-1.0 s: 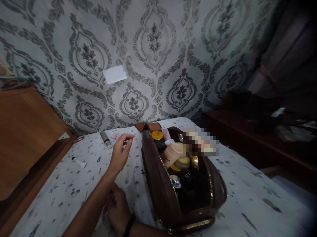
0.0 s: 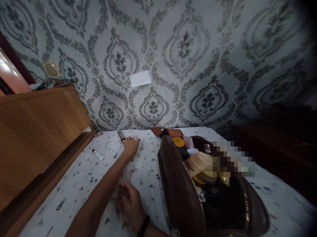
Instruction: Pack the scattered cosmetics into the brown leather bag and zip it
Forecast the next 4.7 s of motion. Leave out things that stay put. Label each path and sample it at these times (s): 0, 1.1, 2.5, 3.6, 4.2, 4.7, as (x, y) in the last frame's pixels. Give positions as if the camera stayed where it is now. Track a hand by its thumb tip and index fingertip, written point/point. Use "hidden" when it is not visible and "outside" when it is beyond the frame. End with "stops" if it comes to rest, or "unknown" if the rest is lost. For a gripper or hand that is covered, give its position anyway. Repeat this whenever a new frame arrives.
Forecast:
white tube with black cap: (98, 155) (98, 155) (118, 170) (118, 186) (118, 190) (118, 182)
left hand: (137, 143)/(139, 142) (123, 163)/(130, 157) (116, 181)/(119, 173) (117, 180)/(117, 174) (118, 180)/(117, 177) (116, 175)/(115, 174)
right hand: (121, 200)/(118, 191) (118, 193)/(116, 193) (119, 184)/(117, 191) (126, 216)/(125, 198) (130, 215)/(125, 207) (127, 223)/(119, 212)

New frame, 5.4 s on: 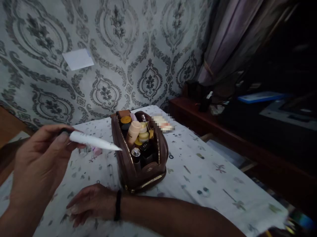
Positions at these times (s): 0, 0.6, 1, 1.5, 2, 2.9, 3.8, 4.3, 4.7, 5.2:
white tube with black cap: (89, 140) (133, 125) (136, 130) (145, 132) (147, 134) (143, 134) (151, 135) (151, 134) (150, 134) (148, 135)
left hand: (70, 131)/(69, 128) (138, 115)/(138, 111) (140, 121)/(137, 118) (140, 125)/(141, 124) (140, 128)/(142, 129) (136, 129)/(138, 130) (140, 132)/(144, 136) (143, 133)/(145, 131) (141, 130)/(144, 129) (138, 132)/(142, 128)
right hand: (71, 215)/(67, 209) (74, 215)/(70, 209) (77, 212)/(71, 207) (70, 210)/(70, 209) (68, 207)/(70, 211) (68, 211)/(71, 211) (64, 200)/(70, 212) (65, 209)/(70, 214) (68, 211)/(70, 214) (73, 216)/(71, 214)

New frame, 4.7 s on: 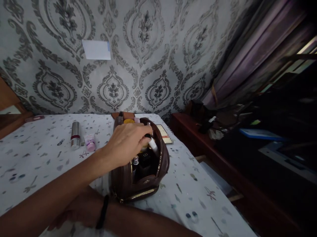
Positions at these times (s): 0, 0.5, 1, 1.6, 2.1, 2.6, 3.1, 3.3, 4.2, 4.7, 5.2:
small pink lip gloss: (37, 118) (37, 118) (37, 118) (37, 118) (37, 118) (37, 118) (37, 118) (37, 118) (40, 123) (37, 129) (33, 138)
left hand: (146, 138)/(149, 138) (142, 140)/(147, 137) (112, 138)/(115, 135) (60, 153)/(63, 151) (73, 157)/(77, 146) unknown
right hand: (46, 209)/(46, 212) (52, 217)/(48, 213) (49, 215)/(48, 208) (49, 207)/(49, 204) (29, 216)/(39, 215) (38, 167)/(40, 169) (45, 168)/(45, 165) (46, 170)/(44, 171) (50, 172)/(49, 174) (43, 171)/(43, 174) (41, 172)/(41, 172)

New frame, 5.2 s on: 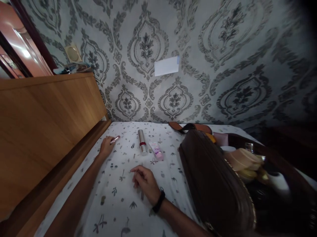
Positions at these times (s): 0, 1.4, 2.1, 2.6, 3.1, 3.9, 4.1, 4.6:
small pink lip gloss: (114, 140) (139, 174) (132, 169) (137, 174) (137, 165) (186, 137) (183, 139) (178, 141)
left hand: (114, 142)/(116, 139) (143, 178)/(141, 172) (139, 170)/(135, 165) (152, 179)/(143, 173) (156, 172)/(147, 165) (267, 146)/(243, 137) (258, 151)/(241, 145) (228, 151)/(228, 152)
right hand: (133, 173)/(131, 172) (154, 182)/(152, 181) (142, 206)/(139, 192) unknown

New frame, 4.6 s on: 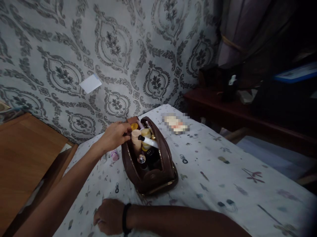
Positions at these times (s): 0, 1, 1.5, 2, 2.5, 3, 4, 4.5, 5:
small pink lip gloss: (129, 136) (130, 142) (131, 145) stops
left hand: (128, 135)/(130, 135) (138, 167)/(146, 171) unknown

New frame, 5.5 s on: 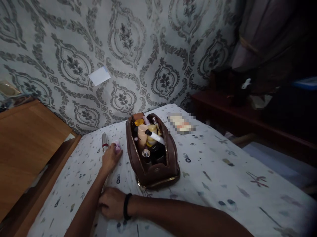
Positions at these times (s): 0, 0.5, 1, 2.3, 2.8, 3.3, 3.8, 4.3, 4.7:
pink squeeze tube: (118, 148) (115, 146) (111, 148) (113, 149) (114, 150) (111, 151) (123, 136) (141, 144) (140, 146)
left hand: (120, 150)/(117, 147) (115, 150)/(115, 147) (108, 147)/(108, 145) (103, 145)/(109, 145) (105, 147)/(110, 147) (100, 149)/(106, 149) (111, 135)/(110, 123) (141, 142)/(141, 145) (142, 144)/(142, 143)
right hand: (101, 210)/(100, 210) (99, 212)/(100, 212) (97, 213)/(98, 212) (97, 211)/(96, 211) (96, 212)/(99, 214) (85, 213)/(95, 217) (107, 214)/(113, 214) (107, 212)/(113, 212) (108, 212)/(113, 211)

